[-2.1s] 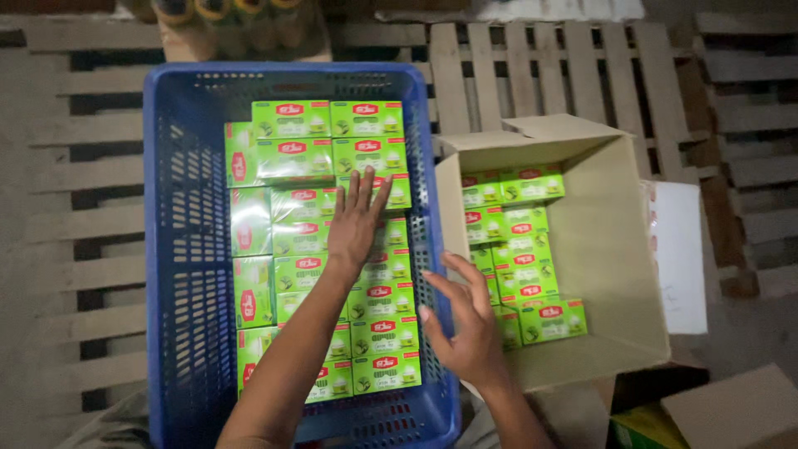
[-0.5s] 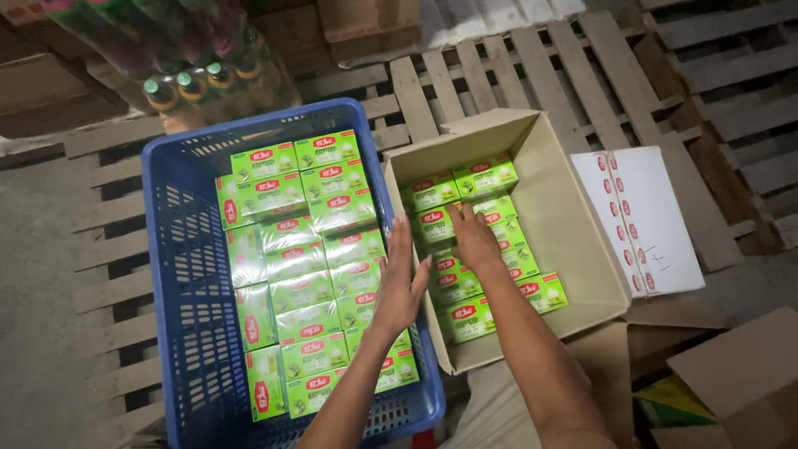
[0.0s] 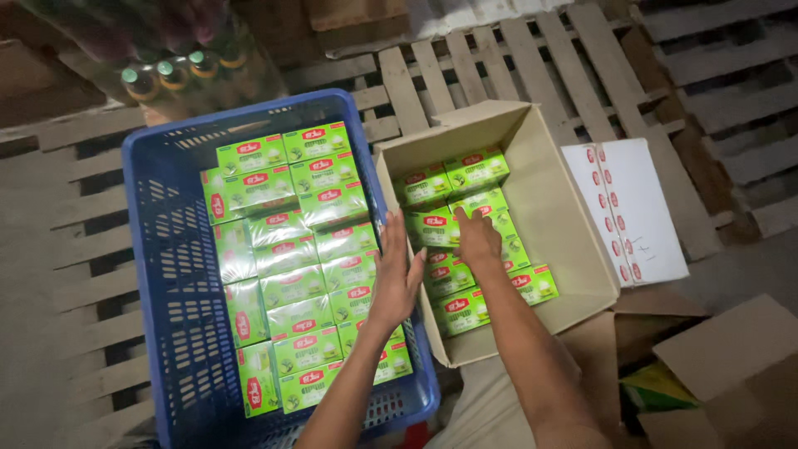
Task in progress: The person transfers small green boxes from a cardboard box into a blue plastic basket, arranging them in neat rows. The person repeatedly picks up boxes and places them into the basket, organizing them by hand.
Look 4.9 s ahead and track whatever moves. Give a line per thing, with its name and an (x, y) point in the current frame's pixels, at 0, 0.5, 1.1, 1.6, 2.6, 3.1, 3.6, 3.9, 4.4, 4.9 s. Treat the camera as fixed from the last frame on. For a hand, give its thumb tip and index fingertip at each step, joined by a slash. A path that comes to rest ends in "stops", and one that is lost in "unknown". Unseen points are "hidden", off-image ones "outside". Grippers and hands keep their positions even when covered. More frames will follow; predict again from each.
small green tea box: (435, 229) (456, 227) (369, 233) (267, 339) (260, 237) (270, 221) stops
left hand: (422, 254)/(400, 212) (421, 255)/(398, 213) (336, 295)/(304, 234) (273, 372)/(257, 315) (253, 262)/(255, 223) (273, 234)/(274, 202) (311, 233)/(267, 191) (312, 229)/(269, 190) (315, 233)/(273, 186) (369, 248)/(366, 218)
right hand: (460, 251)/(458, 214) (465, 254)/(491, 208) (421, 272)/(416, 207) (304, 364)/(283, 307) (339, 312)/(331, 281) (347, 314)/(324, 281) (349, 318)/(333, 284) (347, 309)/(336, 283) (329, 299)/(321, 278) (505, 218)/(505, 222)

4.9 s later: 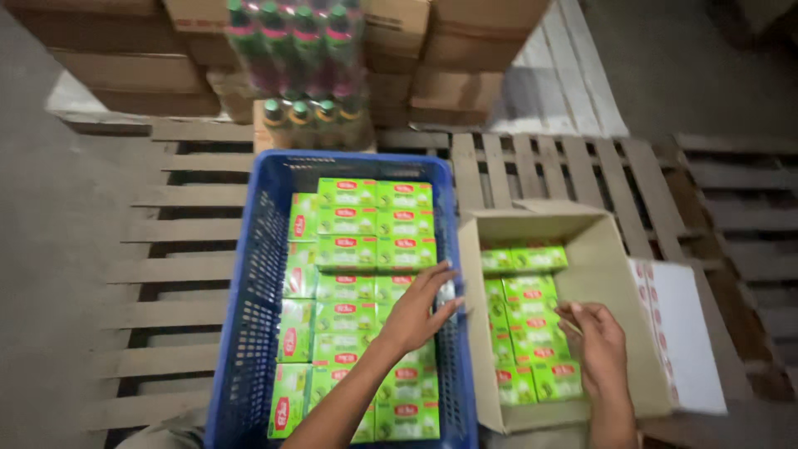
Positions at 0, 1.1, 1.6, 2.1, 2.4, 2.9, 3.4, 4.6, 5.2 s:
small green tea box: (539, 258) (529, 255) (532, 262) (526, 274) (533, 294) (541, 266) (399, 344) (407, 287) (407, 281)
left hand: (459, 300)/(456, 273) (500, 296)/(487, 255) (500, 295)/(487, 258) (497, 297)/(485, 255) (491, 301)/(477, 257) (456, 348)/(438, 295) (388, 384)/(376, 308) (379, 303)/(390, 268) (394, 299)/(402, 260)
right hand: (576, 307)/(574, 311) (551, 272)/(543, 243) (547, 278)/(547, 250) (538, 285)/(540, 263) (529, 315)/(553, 305) (532, 293)/(570, 259) (419, 376)/(409, 316) (435, 329)/(441, 306) (437, 327)/(442, 305)

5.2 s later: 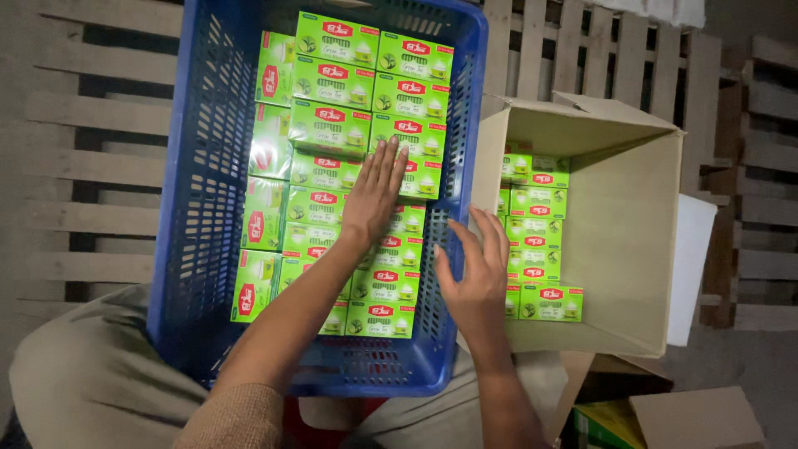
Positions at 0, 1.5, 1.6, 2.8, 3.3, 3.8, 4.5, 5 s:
small green tea box: (516, 166) (516, 166) (516, 166) (517, 225) (574, 243) (397, 279) (328, 276) (320, 177)
left hand: (387, 196)/(405, 151) (498, 285)/(508, 237) (496, 285)/(510, 235) (492, 280)/(498, 231) (447, 295)/(443, 235) (351, 314)/(337, 218) (307, 298)/(317, 244) (296, 187)/(309, 153)
right hand: (440, 247)/(451, 222) (527, 250)/(531, 228) (531, 226)/(539, 204) (521, 250)/(547, 208) (559, 279)/(623, 232) (408, 309)/(443, 239) (350, 315)/(366, 254) (369, 282)/(376, 249)

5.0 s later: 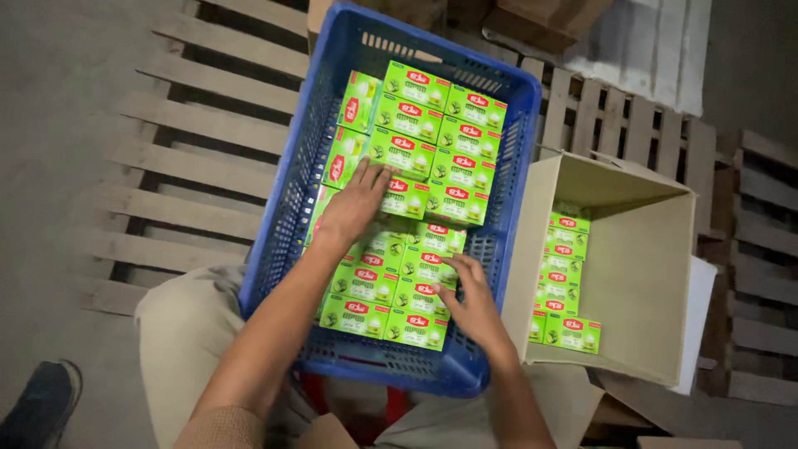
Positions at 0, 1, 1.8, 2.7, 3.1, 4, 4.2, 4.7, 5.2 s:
small green tea box: (572, 334) (572, 334) (572, 334) (572, 334) (567, 336) (569, 299) (581, 289) (652, 266) (490, 297)
left hand: (371, 200)/(388, 174) (427, 222)/(420, 157) (458, 227)/(455, 175) (551, 326)/(559, 305) (544, 329)/(554, 306) (559, 321)/(559, 307) (556, 324)/(563, 309) (522, 363)/(548, 320) (386, 322)/(399, 254)
right hand: (433, 286)/(440, 259) (435, 278)/(440, 253) (456, 277)/(452, 256) (598, 339)/(598, 306) (580, 353)/(572, 310) (590, 311)/(585, 290) (599, 297)/(599, 280) (629, 293)/(690, 272) (490, 331)/(523, 278)

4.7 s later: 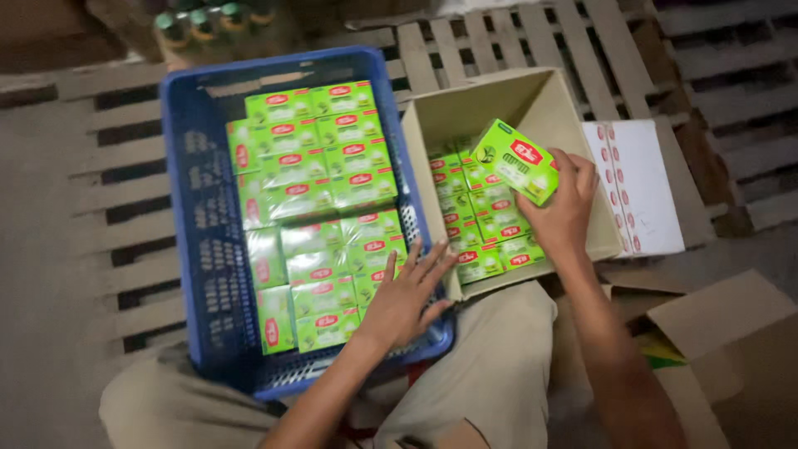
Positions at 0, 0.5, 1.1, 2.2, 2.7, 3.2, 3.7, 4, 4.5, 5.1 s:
small green tea box: (516, 162) (384, 262) (367, 267) (370, 221) stops
small green tea box: (476, 264) (476, 264) (476, 264) (476, 264) (476, 264) (476, 264) (476, 264) (469, 253) (462, 237) (467, 214)
left hand: (451, 305)/(456, 256) (320, 329)/(303, 265) (345, 294)/(336, 249) (357, 245)/(368, 204) (368, 250)/(378, 208) (464, 305)/(464, 265) (458, 302)/(458, 292) (464, 307)/(458, 293) (462, 303)/(458, 295) (463, 312)/(462, 286)
right hand: (520, 195)/(551, 150) (405, 292)/(401, 233) (395, 284)/(384, 242) (408, 258)/(408, 230) (488, 225)/(486, 209) (496, 240)/(501, 214) (485, 246)/(485, 232) (470, 225)/(476, 231) (485, 224)/(452, 210) (484, 239)/(480, 199)

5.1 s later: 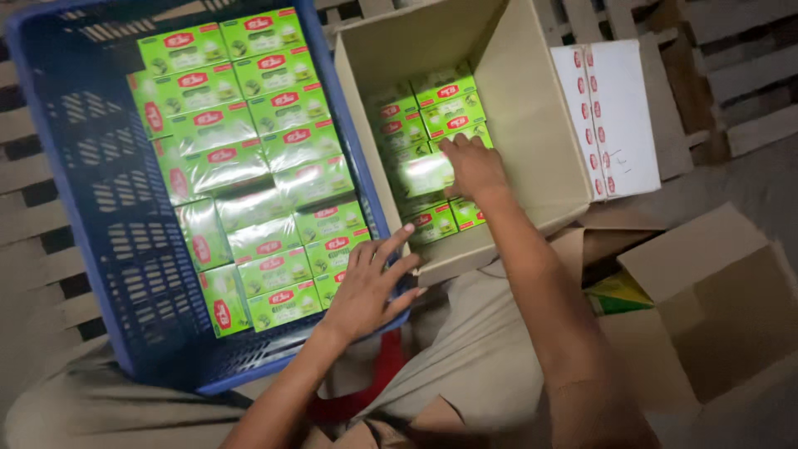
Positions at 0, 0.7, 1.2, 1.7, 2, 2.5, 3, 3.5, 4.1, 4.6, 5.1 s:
small green tea box: (426, 173) (450, 137) (289, 232) (224, 292) (224, 281) (218, 222) (223, 217) (238, 211) stops
left hand: (421, 290)/(418, 261) (307, 305)/(313, 269) (209, 307)/(178, 251) (234, 318)/(206, 263) (240, 302)/(218, 251) (220, 259)/(199, 203) (249, 237)/(211, 192) (238, 228)/(229, 185) (282, 225)/(250, 170) (415, 231)/(422, 200) (401, 223)/(413, 203)
right hand: (449, 198)/(442, 153) (456, 173)/(503, 143) (334, 261)/(353, 192) (278, 302)/(265, 246) (263, 300)/(257, 242) (308, 268)/(306, 242) (316, 260)/(312, 233) (338, 233)/(315, 194) (316, 229)/(294, 202) (474, 131)/(484, 119) (465, 144)/(482, 147)

